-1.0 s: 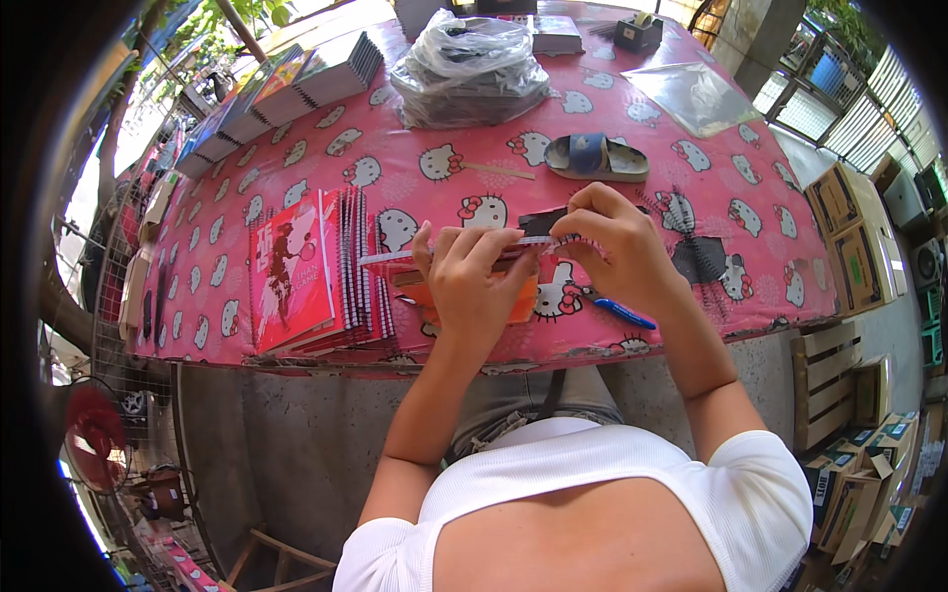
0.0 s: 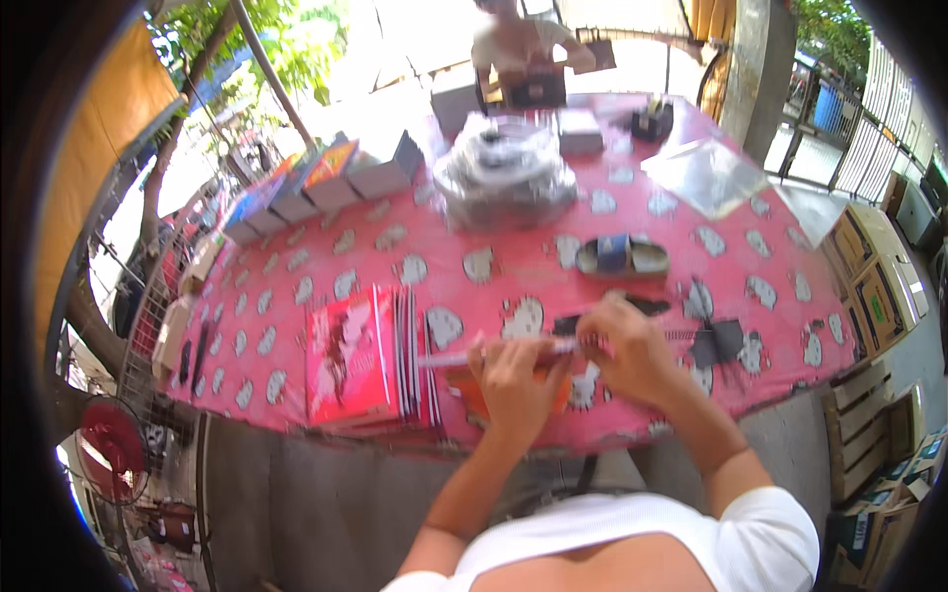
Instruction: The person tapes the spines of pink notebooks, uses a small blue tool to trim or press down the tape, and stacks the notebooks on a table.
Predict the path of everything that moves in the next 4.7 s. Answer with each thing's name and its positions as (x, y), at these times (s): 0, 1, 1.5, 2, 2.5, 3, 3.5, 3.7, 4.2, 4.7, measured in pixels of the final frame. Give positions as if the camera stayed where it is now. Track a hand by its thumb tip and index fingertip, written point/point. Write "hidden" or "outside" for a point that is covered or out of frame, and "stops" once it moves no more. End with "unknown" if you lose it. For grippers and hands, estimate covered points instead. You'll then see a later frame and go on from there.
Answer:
pink spiral notebook: (496, 357) (530, 350) (542, 351) (550, 354) (553, 356) (541, 354) (527, 350) (529, 346) (536, 343) (526, 353)
blue slide sandal: (622, 258) (622, 258) (622, 258) (614, 247) (641, 278) (552, 293) (500, 300) (510, 293) (590, 227) (590, 262)
left hand: (566, 362)/(551, 348) (562, 354)/(547, 343) (559, 351)/(540, 336) (554, 352)/(529, 340) (553, 351)/(530, 336) (509, 349)/(479, 338) (461, 349)/(434, 332) (453, 351)/(440, 331) (464, 345)/(453, 329) (490, 349)/(480, 337)
right hand: (579, 353)/(582, 331) (577, 349)/(583, 340) (647, 260)/(647, 240) (643, 266)/(640, 242) (598, 293)/(590, 272) (564, 314)/(549, 286) (522, 321)/(499, 296) (517, 310)/(498, 281) (613, 238)/(609, 217) (470, 356)/(479, 267)

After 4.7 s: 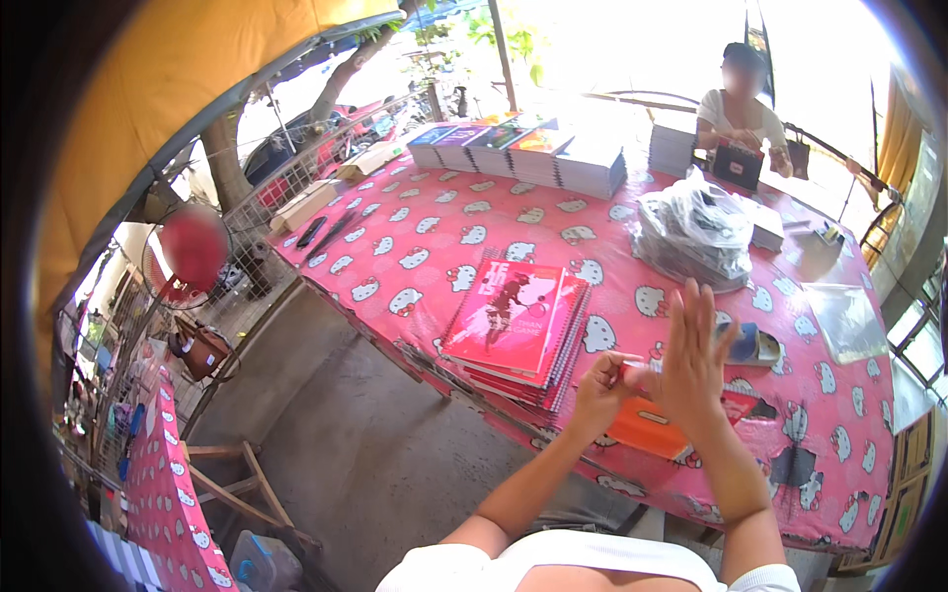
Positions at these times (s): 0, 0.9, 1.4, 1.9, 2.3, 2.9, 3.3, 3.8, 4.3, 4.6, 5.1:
pink spiral notebook: (670, 391) (663, 392) (672, 397) (673, 394) (667, 390) (676, 392) (689, 393) (648, 388) (652, 387) (671, 352) (468, 323)
blue-handled cutters: (717, 473) (717, 473) (717, 473) (717, 473) (717, 473) (717, 473) (717, 473) (728, 468) (697, 482) (725, 469) (736, 472)
left hand: (638, 373)/(636, 359) (625, 373)/(628, 357) (630, 374)/(631, 359) (636, 376)/(630, 358) (632, 377)/(628, 359) (624, 379)/(624, 358) (645, 361)/(638, 345) (666, 455)/(672, 443) (657, 449)/(662, 441) (619, 354)/(606, 344) (470, 163)/(475, 153)
right hand: (628, 370)/(677, 302) (635, 377)/(647, 369) (650, 374)/(657, 366) (652, 373)/(662, 371) (664, 393)/(680, 367) (636, 412)/(649, 378) (725, 460)/(743, 434) (702, 488)/(720, 462) (693, 482)/(671, 484) (708, 483)/(729, 456) (685, 427)/(710, 392)

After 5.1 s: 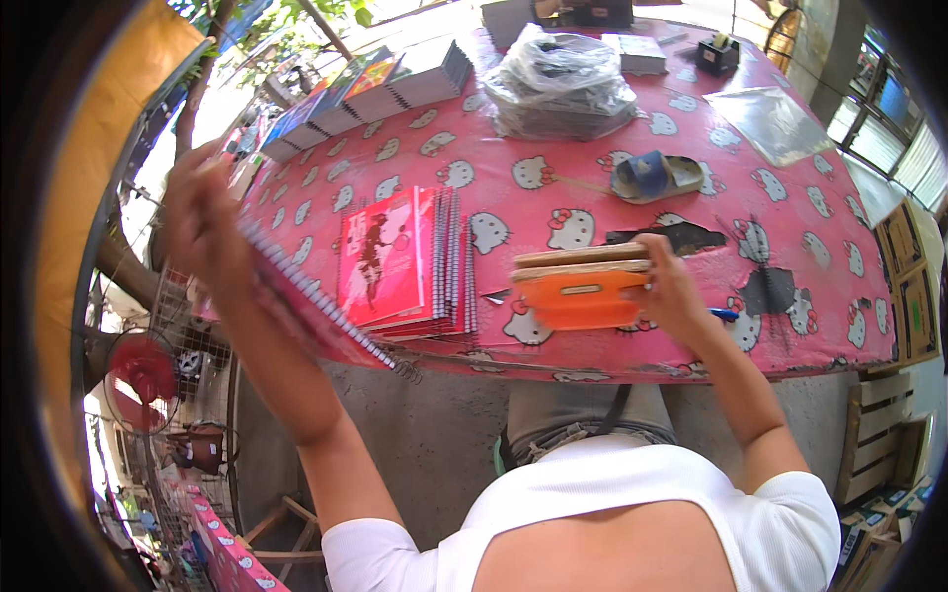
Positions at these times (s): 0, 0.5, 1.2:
pink spiral notebook: (304, 303) (404, 249) (411, 243)
orange binding stand: (582, 290) (659, 186) (621, 176)
left hand: (222, 167)/(226, 154) (431, 210)/(405, 182) (348, 241)/(387, 235)
right hand: (631, 288)/(642, 241) (686, 202)/(710, 165) (450, 230)/(459, 245)

